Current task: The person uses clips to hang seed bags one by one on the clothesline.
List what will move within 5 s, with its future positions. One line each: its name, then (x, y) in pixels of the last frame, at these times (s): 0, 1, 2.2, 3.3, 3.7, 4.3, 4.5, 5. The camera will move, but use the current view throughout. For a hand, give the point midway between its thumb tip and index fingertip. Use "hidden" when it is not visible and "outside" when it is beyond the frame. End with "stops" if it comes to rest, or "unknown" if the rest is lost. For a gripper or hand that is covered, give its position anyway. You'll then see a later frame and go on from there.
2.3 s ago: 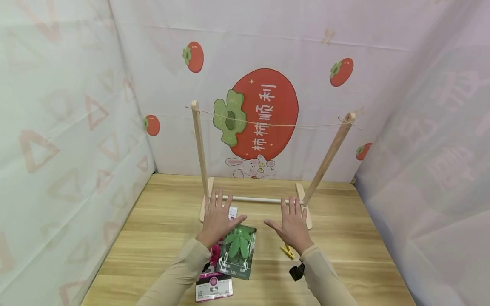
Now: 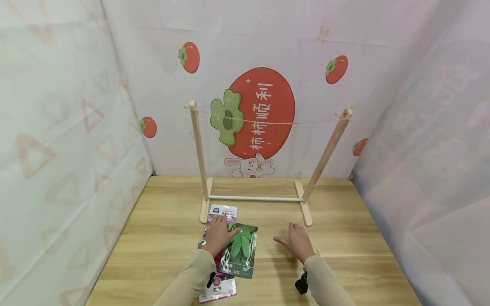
green leaf seed packet: (239, 250) (239, 250) (240, 250) (240, 250) (240, 250) (241, 244) (241, 238) (240, 226)
yellow clip: hidden hidden hidden (289, 237) (288, 235) (289, 229) (289, 224) (288, 214)
left hand: (232, 224) (232, 232) (234, 234) (234, 228) (234, 230) (235, 228) (235, 221) (232, 211)
right hand: (284, 232) (284, 241) (289, 248) (287, 239) (287, 237) (285, 231) (285, 225) (285, 215)

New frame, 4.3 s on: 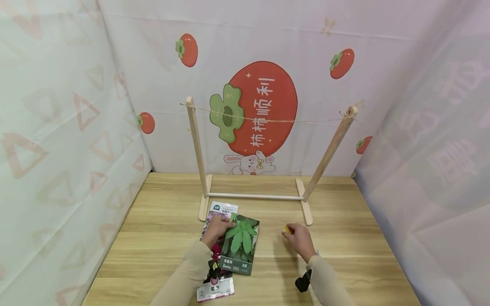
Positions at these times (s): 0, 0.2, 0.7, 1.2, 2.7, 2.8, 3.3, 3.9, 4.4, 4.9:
green leaf seed packet: (240, 244) (240, 238) (239, 226) (240, 219) (229, 193) (228, 192) (223, 182) (220, 171) (219, 167) (218, 162)
yellow clip: (289, 229) (289, 224) (288, 215) (284, 210) (280, 181) (278, 179) (274, 166) (270, 154) (267, 146) (263, 140)
left hand: (234, 227) (233, 221) (231, 210) (231, 205) (216, 180) (215, 178) (210, 169) (205, 158) (204, 153) (203, 147)
right hand: (285, 232) (285, 226) (285, 215) (282, 208) (279, 178) (279, 176) (274, 161) (270, 150) (266, 143) (263, 136)

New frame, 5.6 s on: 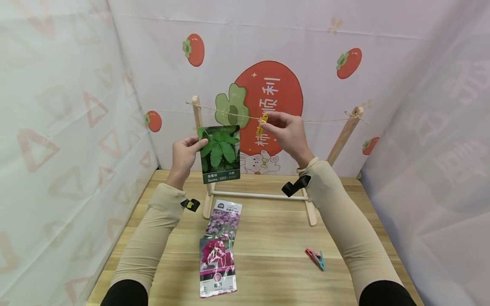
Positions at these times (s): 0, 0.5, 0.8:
yellow clip: (262, 125) (255, 114) (248, 109)
right hand: (262, 120) (256, 108) (250, 100)

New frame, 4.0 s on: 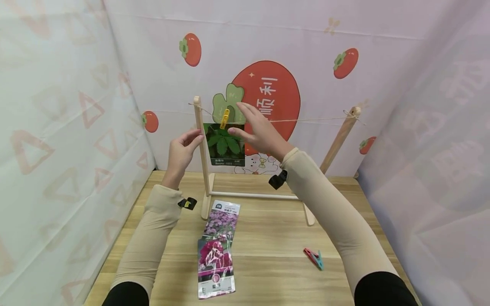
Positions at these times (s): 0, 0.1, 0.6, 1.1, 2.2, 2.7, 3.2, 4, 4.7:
left hand: (201, 133) (200, 136) (203, 153) (206, 166) (217, 182) (216, 191) (215, 200) (214, 211) (211, 220)
right hand: (232, 116) (236, 120) (255, 143) (272, 161) (288, 178) (291, 187) (296, 194) (299, 211) (303, 221)

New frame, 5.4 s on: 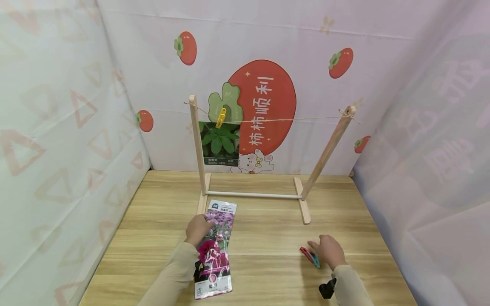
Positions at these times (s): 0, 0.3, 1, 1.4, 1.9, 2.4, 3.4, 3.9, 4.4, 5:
teal clip: (316, 260) (316, 260) (316, 260) (318, 260) (319, 259) (322, 260) (318, 255) (318, 255) (319, 250) (321, 245)
left hand: (210, 225) (210, 227) (211, 227) (212, 227) (217, 224) (219, 224) (215, 224) (214, 218) (215, 216) (215, 210)
right hand: (316, 243) (316, 255) (317, 258) (319, 255) (317, 255) (324, 256) (322, 261) (322, 261) (324, 258) (321, 250)

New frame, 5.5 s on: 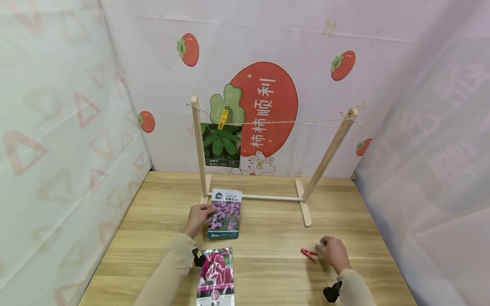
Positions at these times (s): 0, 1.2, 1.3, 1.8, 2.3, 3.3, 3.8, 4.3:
purple flower seed packet: (225, 213) (225, 207) (224, 207) (225, 204) (228, 202) (230, 199) (232, 194) (234, 190)
teal clip: (320, 247) (319, 244) (320, 242) (317, 231) (316, 225) (316, 214) (315, 207) (314, 202)
left hand: (214, 208) (213, 202) (213, 202) (213, 199) (215, 197) (217, 194) (219, 189) (220, 186)
right hand: (320, 248) (319, 238) (319, 236) (318, 226) (317, 220) (319, 211) (317, 203) (318, 197)

